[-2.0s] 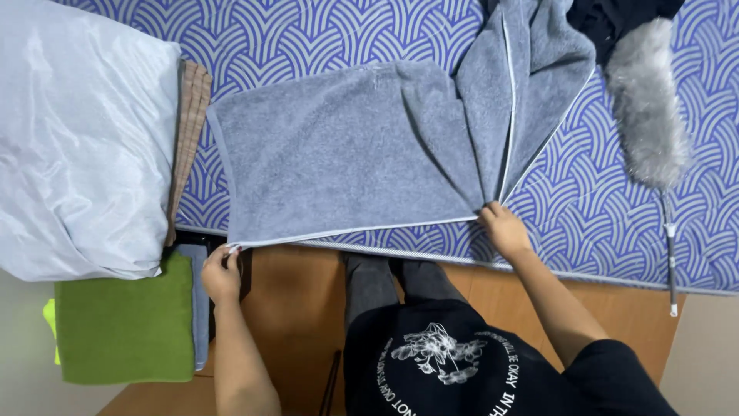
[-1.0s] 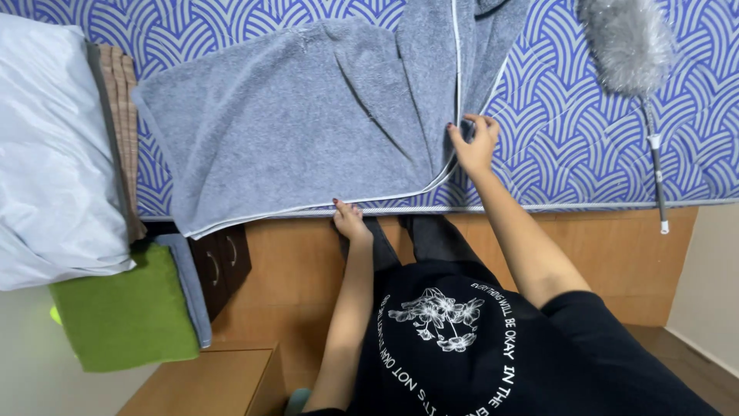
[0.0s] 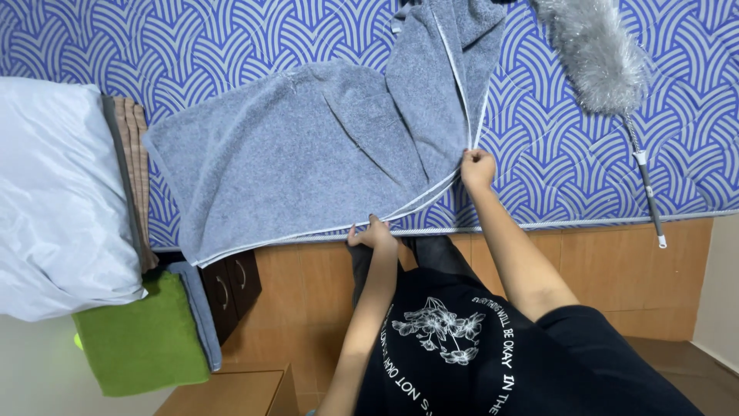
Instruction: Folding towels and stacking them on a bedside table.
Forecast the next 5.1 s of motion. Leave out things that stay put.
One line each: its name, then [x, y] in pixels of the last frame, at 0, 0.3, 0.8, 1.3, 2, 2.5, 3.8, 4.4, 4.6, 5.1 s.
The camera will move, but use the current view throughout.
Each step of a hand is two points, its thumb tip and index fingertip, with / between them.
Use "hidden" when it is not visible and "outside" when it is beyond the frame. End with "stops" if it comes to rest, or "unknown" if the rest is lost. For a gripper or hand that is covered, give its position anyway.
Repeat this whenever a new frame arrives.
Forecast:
blue-gray towel: [364, 139] [362, 147] [359, 147] [357, 152] [380, 132] [370, 104] [410, 66] [429, 43] [406, 103] [397, 117]
left hand: [374, 217]/[353, 227] [367, 226]/[358, 211] [340, 241]/[334, 224] [327, 239]/[318, 223] [318, 171]/[310, 163] [284, 151]/[276, 142] [260, 111]/[240, 102] [177, 82]/[106, 47] [224, 153]/[187, 146] [412, 179]/[413, 184]
right hand: [473, 147]/[471, 153] [454, 124]/[459, 139] [433, 113]/[443, 126] [479, 84]/[478, 98] [552, 182]/[549, 196] [545, 135]/[531, 129] [546, 126]/[532, 122] [649, 116]/[622, 86] [543, 163]/[522, 157] [517, 171]/[507, 174]

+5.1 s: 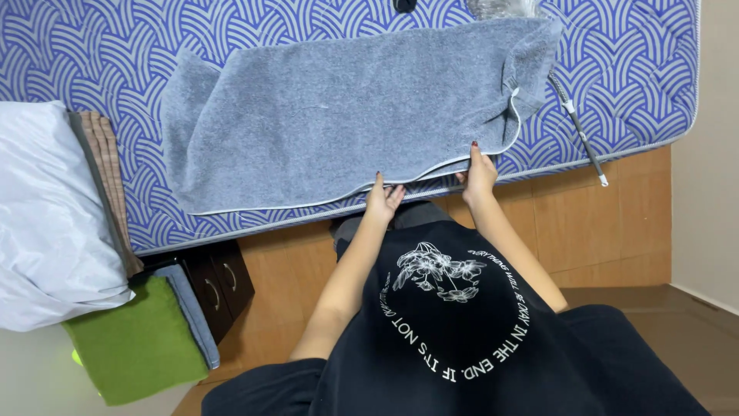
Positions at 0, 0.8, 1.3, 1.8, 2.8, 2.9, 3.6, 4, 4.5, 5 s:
blue-gray towel: [352, 116] [345, 110] [343, 107] [353, 115] [420, 56] [404, 78] [350, 132] [363, 132] [363, 129] [373, 139]
left hand: [380, 174]/[384, 178] [364, 174]/[368, 174] [335, 164]/[342, 160] [330, 176]/[334, 173] [303, 132]/[307, 129] [316, 154]/[318, 151] [471, 215]/[478, 175] [457, 194]/[462, 178] [434, 195]/[430, 195] [402, 184]/[398, 194]
right hand: [475, 144]/[467, 149] [474, 154]/[464, 157] [517, 113]/[495, 102] [553, 127]/[547, 119] [694, 112]/[689, 83] [633, 153]/[626, 131] [477, 193]/[472, 192] [517, 169]/[522, 146] [468, 165]/[485, 151] [493, 142]/[494, 134]

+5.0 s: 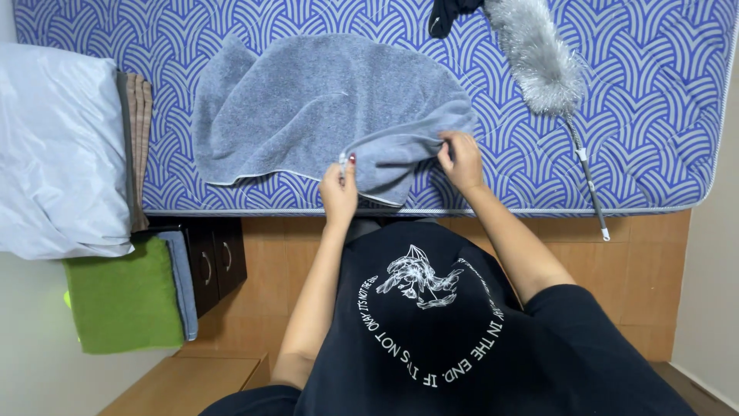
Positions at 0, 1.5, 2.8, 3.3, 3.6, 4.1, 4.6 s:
blue-gray towel: [335, 116] [327, 124] [376, 169] [348, 140] [351, 136] [347, 134] [362, 149]
left hand: [353, 161]/[351, 173] [338, 207]/[334, 200] [492, 279]/[487, 267] [364, 224]/[364, 223] [348, 197]/[344, 199] [415, 211]/[416, 214] [409, 247]/[417, 246]
right hand: [450, 142]/[451, 134] [492, 157]/[486, 142] [624, 139]/[612, 129] [440, 66]/[436, 48] [400, 65]/[394, 30] [463, 98]/[465, 91] [496, 125]/[485, 119]

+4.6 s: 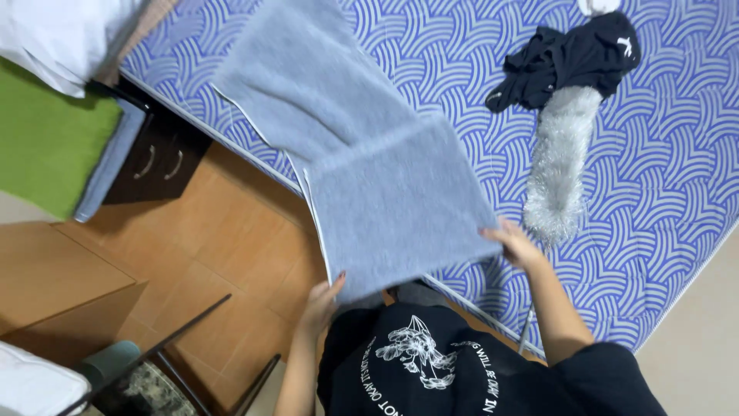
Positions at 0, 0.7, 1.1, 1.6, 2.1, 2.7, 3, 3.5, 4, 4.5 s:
blue-gray towel: [364, 168] outside [388, 44] [422, 108] [404, 127] [414, 106] [413, 114] [410, 120] [403, 136] [409, 119]
left hand: [341, 281]/[349, 283] outside outside [296, 148]/[297, 149] [308, 157]/[297, 150] [337, 94]/[329, 97] [335, 99]/[332, 97] [303, 160]/[295, 163] [284, 185]/[278, 185] [342, 113]/[334, 97]
right hand: [484, 234]/[478, 221] outside outside [410, 237]/[415, 238] [413, 220]/[425, 225] [470, 158]/[470, 164] [461, 161]/[464, 167] [415, 227]/[423, 234] [392, 259]/[399, 260] [441, 160]/[457, 168]

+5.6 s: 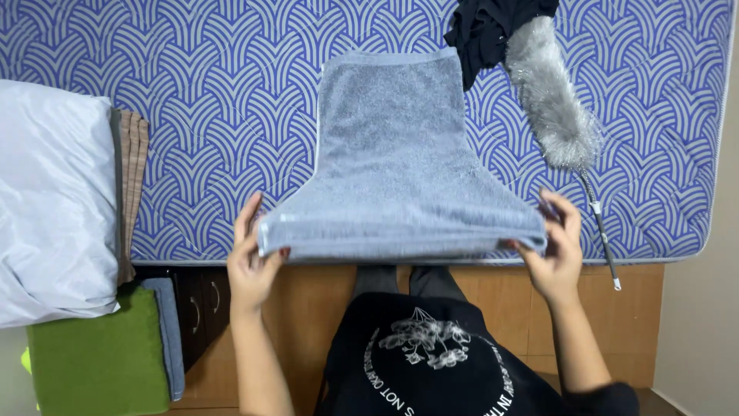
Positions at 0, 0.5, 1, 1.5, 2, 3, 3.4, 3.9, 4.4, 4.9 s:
blue-gray towel: [396, 179] [384, 126] [379, 108] [385, 107] [395, 143] [420, 206] [419, 217] [414, 220] [407, 212] [408, 214]
left hand: [285, 247]/[281, 227] [318, 107]/[291, 93] [318, 137]/[312, 137] [332, 146]/[312, 145] [305, 164]/[317, 165] [432, 272]/[422, 242] [340, 187]/[333, 190] [336, 171]/[330, 172] [348, 221]/[336, 230] [339, 233]/[331, 238]
right hand: [509, 239]/[526, 220] [454, 93]/[480, 77] [453, 133]/[462, 131] [453, 131]/[477, 126] [464, 171]/[461, 173] [404, 200]/[433, 169] [426, 208]/[434, 198] [425, 216]/[433, 206] [397, 201]/[410, 188] [385, 199]/[398, 182]

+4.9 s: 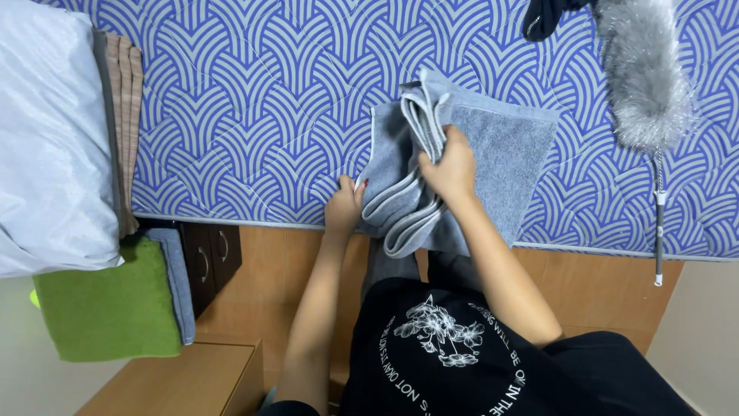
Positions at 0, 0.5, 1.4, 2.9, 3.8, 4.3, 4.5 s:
blue-gray towel: [445, 171] [458, 179] [434, 174] [455, 185] [421, 288] [332, 363] [305, 364]
left hand: [362, 184]/[352, 189] [377, 224]/[383, 223] [373, 125]/[365, 131] [377, 211]/[350, 204] [381, 334]/[375, 310] [341, 394]/[335, 380] [323, 391]/[320, 379]
right hand: [424, 152]/[441, 134] [471, 171]/[487, 158] [425, 179]/[446, 156] [510, 230]/[521, 213] [488, 293]/[487, 256] [355, 345]/[335, 316] [318, 355]/[294, 328]

